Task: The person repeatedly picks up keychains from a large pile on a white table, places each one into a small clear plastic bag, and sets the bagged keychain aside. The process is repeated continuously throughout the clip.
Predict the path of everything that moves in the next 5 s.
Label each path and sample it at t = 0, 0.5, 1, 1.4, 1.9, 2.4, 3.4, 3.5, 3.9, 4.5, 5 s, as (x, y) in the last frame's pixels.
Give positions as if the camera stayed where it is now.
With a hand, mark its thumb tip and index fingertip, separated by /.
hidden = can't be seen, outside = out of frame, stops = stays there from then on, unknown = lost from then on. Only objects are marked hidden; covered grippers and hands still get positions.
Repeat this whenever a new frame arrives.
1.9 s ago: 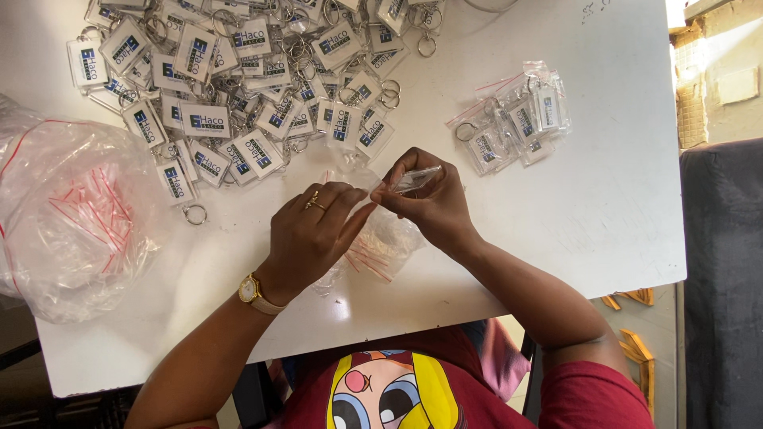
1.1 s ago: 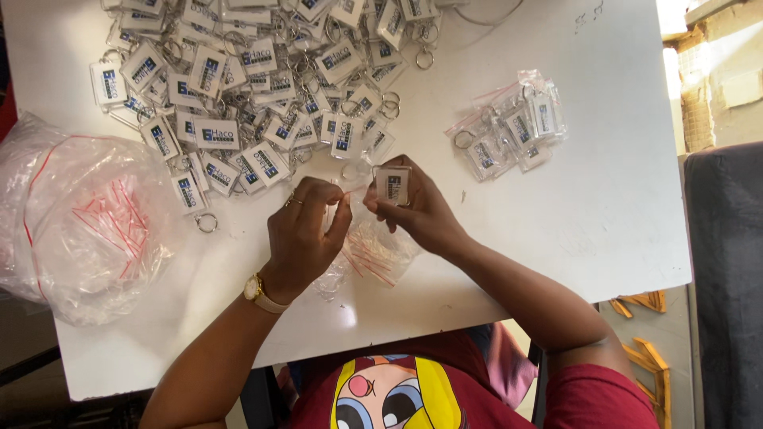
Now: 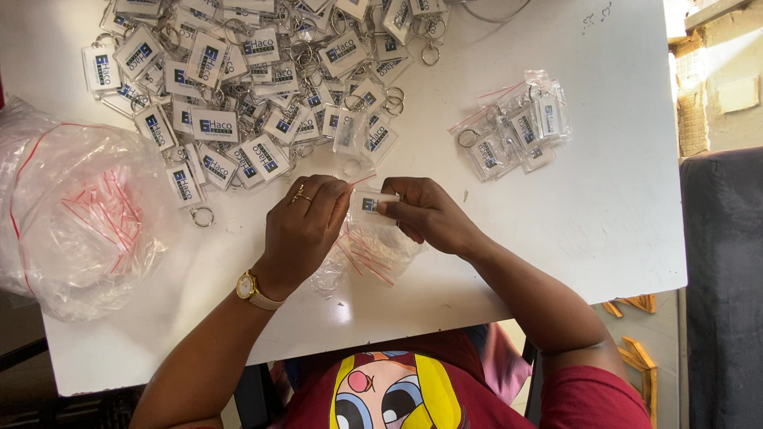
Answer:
clear acrylic Haco keychain: (377, 205) (381, 187) (346, 202) (349, 203) (364, 217) (365, 203) (359, 199) (360, 198) (360, 201) (365, 210) (372, 218)
small clear zip bag: (354, 162) (351, 184) (346, 199) (349, 200) (364, 213) (365, 201) (359, 197) (360, 196) (360, 198) (365, 207) (372, 216)
left hand: (347, 186)/(345, 191) (346, 185)/(346, 192) (344, 187)/(341, 189) (352, 194)/(348, 198) (360, 214)/(358, 219) (350, 198)/(350, 200) (341, 189)/(343, 189) (343, 189)/(345, 190) (335, 188)/(338, 189) (352, 198)/(365, 196) (365, 213)/(368, 210)
right hand: (379, 206)/(380, 217) (382, 194)/(384, 204) (372, 209)/(373, 168) (379, 208)/(381, 173) (375, 204)/(377, 194) (375, 197)/(374, 190) (382, 196)/(371, 194) (381, 194)/(368, 190) (378, 201)/(379, 175) (380, 209)/(380, 211) (378, 215)/(376, 211)

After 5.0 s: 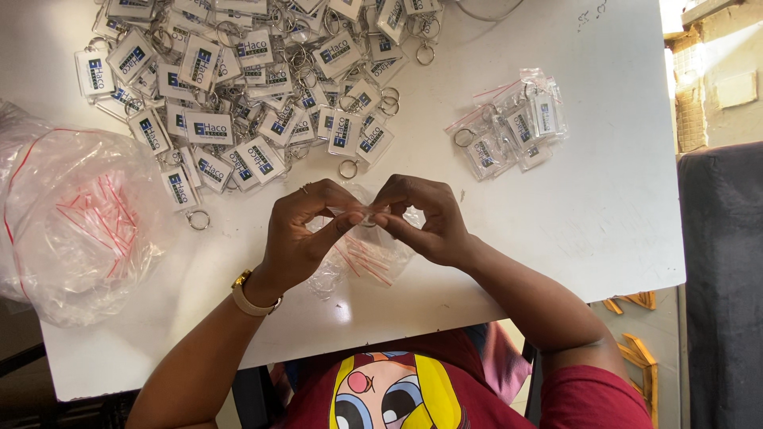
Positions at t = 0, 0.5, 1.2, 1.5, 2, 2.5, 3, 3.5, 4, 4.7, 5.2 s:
clear acrylic Haco keychain: (367, 219) (363, 222) (368, 211) (370, 205) (368, 210) (359, 205) (384, 217) (397, 214) (406, 196) (411, 192) (418, 185)
small clear zip bag: (367, 217) (363, 219) (367, 210) (369, 203) (368, 209) (358, 204) (381, 214) (392, 212) (402, 194) (406, 189) (414, 182)
left hand: (361, 214)/(364, 211) (354, 212)/(352, 219) (359, 210)/(357, 212) (351, 204)/(349, 206) (356, 204)/(353, 208) (343, 197)/(344, 201) (370, 223)/(360, 220) (366, 207)/(357, 200) (361, 193)/(358, 187) (355, 184)/(351, 180) (361, 187)/(362, 182)
right hand: (373, 216)/(372, 211) (369, 222)/(366, 215) (373, 202)/(372, 202) (383, 191)/(382, 195) (375, 208)/(377, 210) (367, 204)/(369, 204) (375, 207)/(377, 205) (391, 198)/(393, 199) (415, 182)/(421, 182) (415, 170)/(422, 175) (423, 163)/(426, 167)

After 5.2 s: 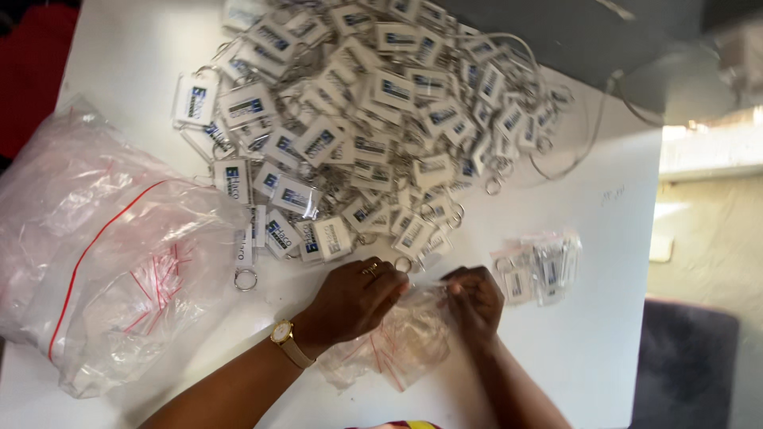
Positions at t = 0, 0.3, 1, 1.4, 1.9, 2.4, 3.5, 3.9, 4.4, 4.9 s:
clear acrylic Haco keychain: (432, 290) (458, 277) (565, 249) (565, 249) (588, 271) (618, 304) stops
small clear zip bag: (432, 288) (460, 279) (564, 240) (564, 240) (589, 266) (619, 298) stops
clear acrylic Haco keychain: (412, 236) (412, 236) (412, 236) (412, 236) (412, 236) (412, 236) (412, 236) (418, 224) (517, 277) (451, 317)
small clear zip bag: hidden hidden hidden hidden hidden hidden (424, 295) (409, 294) (408, 301) (428, 306)
left hand: (402, 290)/(402, 284) (396, 302)/(400, 298) (265, 241)/(261, 248) (187, 242)/(170, 201) (160, 214)/(170, 195) (162, 220)/(167, 200) (417, 292)/(426, 293) (404, 282)/(418, 282) (414, 301)/(414, 309) (412, 313)/(420, 313)
right hand: (456, 286)/(453, 285) (473, 269)/(476, 270) (614, 201)/(608, 195) (598, 252)/(616, 247) (580, 273)/(593, 262) (636, 287)/(641, 282) (458, 276)/(451, 257) (439, 235)/(417, 216) (500, 284)/(498, 271) (424, 325)/(428, 296)

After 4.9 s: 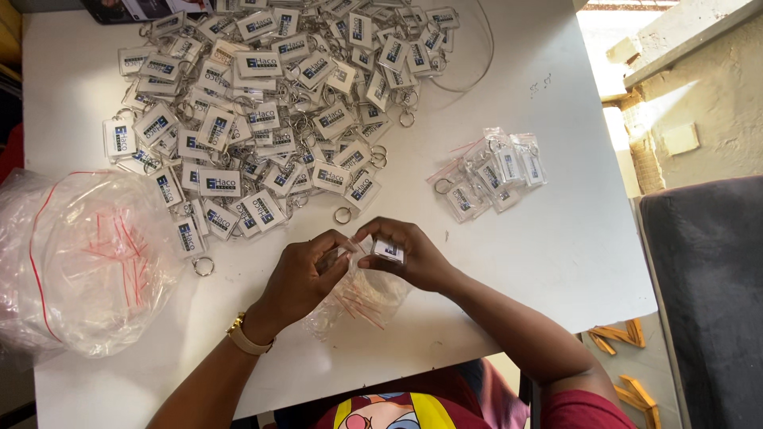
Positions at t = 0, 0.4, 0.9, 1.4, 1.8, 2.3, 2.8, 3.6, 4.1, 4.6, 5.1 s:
clear acrylic Haco keychain: (387, 250) (397, 237) (411, 229) (391, 255) (381, 247) (370, 283) (376, 267) (375, 277) (374, 268) (359, 264) (359, 267)
small clear zip bag: (356, 248) (362, 246) (368, 228) (372, 239) (340, 224) (370, 236) (362, 258) (346, 262) (343, 275) (356, 264) (361, 269)
left hand: (343, 259)/(353, 256) (351, 251)/(356, 257) (330, 234)/(331, 236) (357, 250)/(358, 253) (327, 237)/(327, 244) (354, 261)/(353, 261) (361, 267)/(356, 269) (355, 268)/(347, 281) (367, 290)/(366, 285) (357, 262)/(348, 268) (364, 277)/(353, 278)
right hand: (359, 265)/(355, 240) (359, 254)/(362, 247) (373, 237)/(376, 233) (355, 261)/(363, 255) (365, 247)/(363, 236) (363, 286)/(365, 279) (370, 272)/(380, 278) (385, 289)/(381, 276) (387, 281)/(381, 256) (377, 265)/(382, 257) (370, 262)/(376, 265)

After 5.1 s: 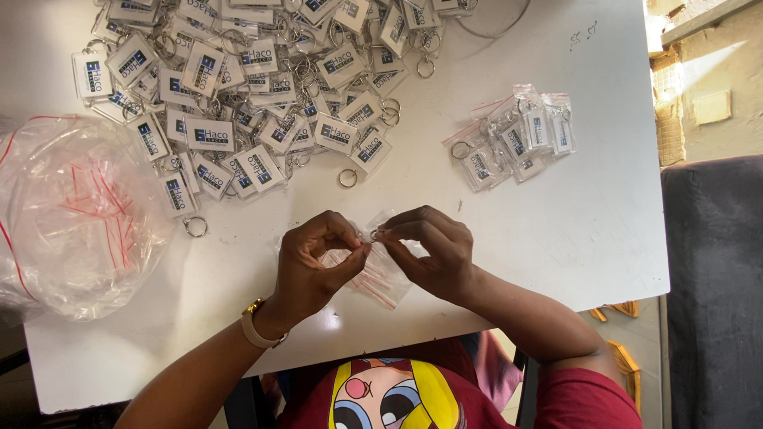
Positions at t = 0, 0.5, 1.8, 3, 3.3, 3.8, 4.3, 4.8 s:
left hand: (369, 247)/(358, 248) (360, 247)/(344, 249) (358, 258)/(355, 256) (375, 254)/(369, 262) (367, 243)/(351, 250) (367, 244)/(365, 217) (352, 233)/(348, 227) (353, 234)/(352, 233)
right hand: (378, 233)/(385, 237) (365, 250)/(370, 238) (372, 240)/(375, 240) (373, 238)/(373, 239) (381, 233)/(378, 236) (382, 239)/(379, 239) (385, 224)/(383, 221) (372, 236)/(374, 227)

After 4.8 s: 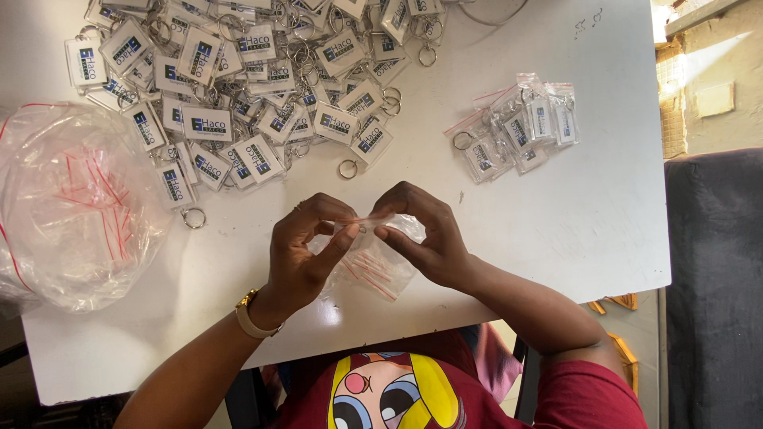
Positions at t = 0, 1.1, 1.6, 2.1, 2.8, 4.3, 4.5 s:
clear acrylic Haco keychain: (366, 236) (373, 234) (364, 223) (507, 105) (546, 115) stops
small clear zip bag: (366, 232) (372, 231) (356, 211) (501, 89) (543, 106) stops
clear acrylic Haco keychain: (371, 141) (371, 141) (371, 141) (371, 141) (371, 141) (407, 181) (420, 169)
small clear zip bag: hidden hidden hidden hidden (323, 250) (339, 255) (341, 232)
left hand: (355, 226)/(355, 225) (348, 222)/(348, 229) (320, 197)/(325, 205) (270, 160)/(278, 170) (275, 160)/(278, 167) (343, 264)/(335, 249) (346, 229)/(341, 222)
right hand: (375, 228)/(377, 219) (385, 220)/(389, 217) (364, 235)/(367, 225) (511, 109)/(526, 112) (584, 90)/(588, 93) (396, 183)/(407, 174) (406, 171)/(416, 166)

